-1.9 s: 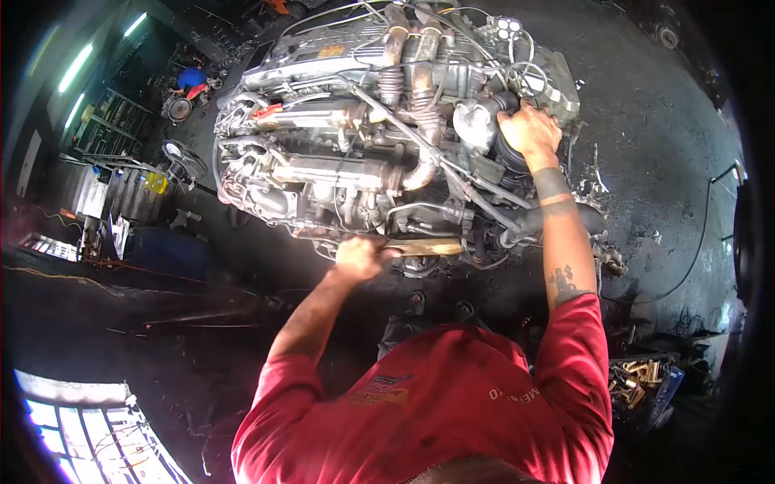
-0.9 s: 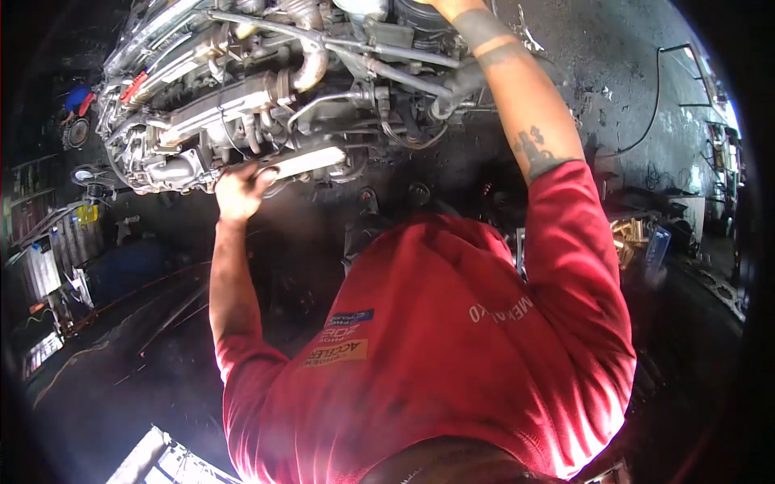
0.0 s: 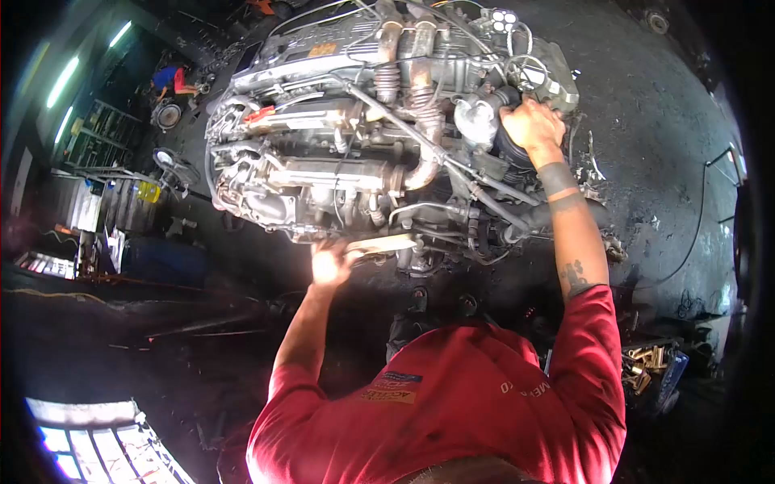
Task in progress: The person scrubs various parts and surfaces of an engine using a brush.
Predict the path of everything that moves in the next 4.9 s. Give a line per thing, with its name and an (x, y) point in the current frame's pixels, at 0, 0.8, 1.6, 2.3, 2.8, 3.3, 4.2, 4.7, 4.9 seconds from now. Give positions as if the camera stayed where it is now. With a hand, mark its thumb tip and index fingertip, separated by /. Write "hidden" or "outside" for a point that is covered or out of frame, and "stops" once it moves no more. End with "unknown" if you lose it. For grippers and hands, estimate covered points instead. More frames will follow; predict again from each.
wooden-handled wire brush: (369, 247) (368, 249) (405, 257) (385, 256) (376, 269) (397, 266) (383, 266) (390, 267) (379, 315)
left hand: (363, 252)/(350, 245) (356, 244)/(352, 240) (389, 258)/(381, 260) (372, 257)/(365, 256) (365, 273)/(358, 274) (384, 274)/(384, 280) (384, 292)/(372, 270) (389, 295)/(386, 280) (380, 335)/(377, 323)

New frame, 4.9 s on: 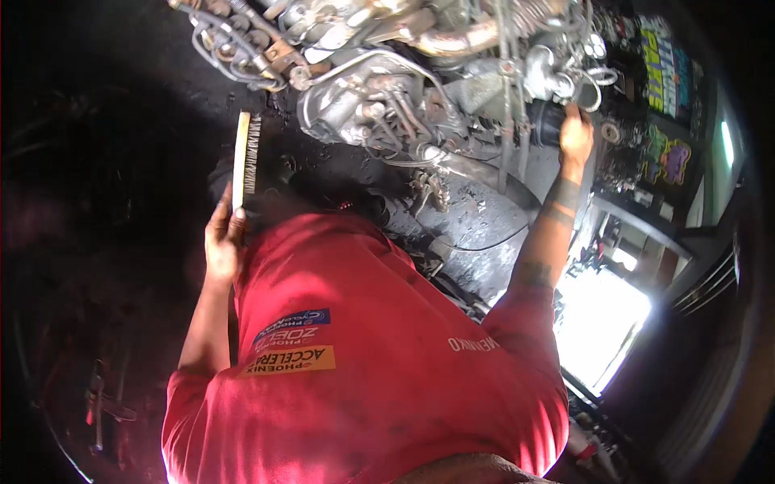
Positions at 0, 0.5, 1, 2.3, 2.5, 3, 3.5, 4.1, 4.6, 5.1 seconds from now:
wooden-handled wire brush: (242, 172) (279, 126) (268, 120) (232, 100) (209, 138) (224, 136) (211, 92) (187, 59) (156, 47) (161, 50)
left hand: (238, 206)/(232, 181) (280, 129)/(285, 130) (271, 130)/(278, 129) (233, 101)/(239, 92) (217, 133)/(218, 128) (228, 136)/(230, 128) (218, 87)/(226, 83) (192, 57)/(197, 53) (163, 46)/(166, 33) (157, 51)/(157, 44)
right hand: (570, 98)/(576, 102) (572, 101)/(572, 102) (574, 101)/(570, 104) (580, 109)/(574, 116) (575, 110)/(575, 106) (578, 101)/(578, 102) (579, 99)/(575, 103) (569, 104)/(573, 108) (567, 119)/(569, 109) (577, 111)/(573, 105)

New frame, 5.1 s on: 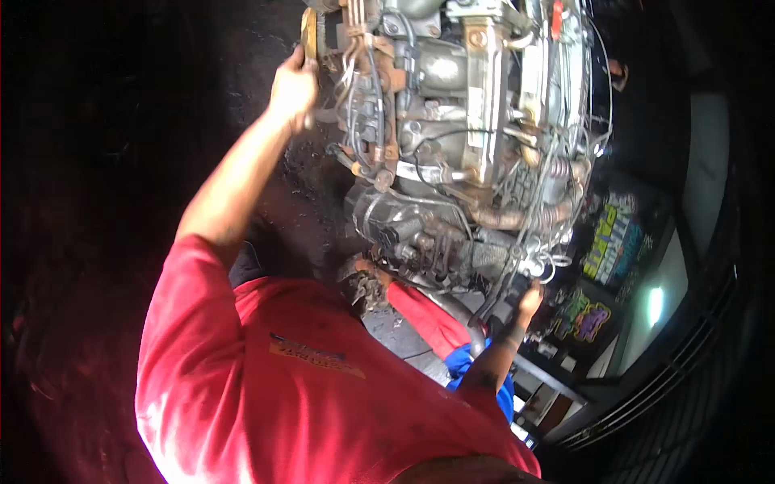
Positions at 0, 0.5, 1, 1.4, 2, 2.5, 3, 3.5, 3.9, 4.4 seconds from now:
wooden-handled wire brush: (310, 58) (299, 42) (290, 82) (312, 76) (309, 132) (316, 139) (329, 146) (314, 130) (335, 147) (322, 154)
left hand: (311, 57)/(308, 47) (302, 44)/(288, 23) (294, 81)/(294, 68) (308, 84)/(313, 71) (300, 135)/(312, 133) (314, 143)/(323, 142) (321, 146)/(333, 142) (310, 134)/(322, 131) (329, 141)/(340, 142) (317, 155)/(330, 153)

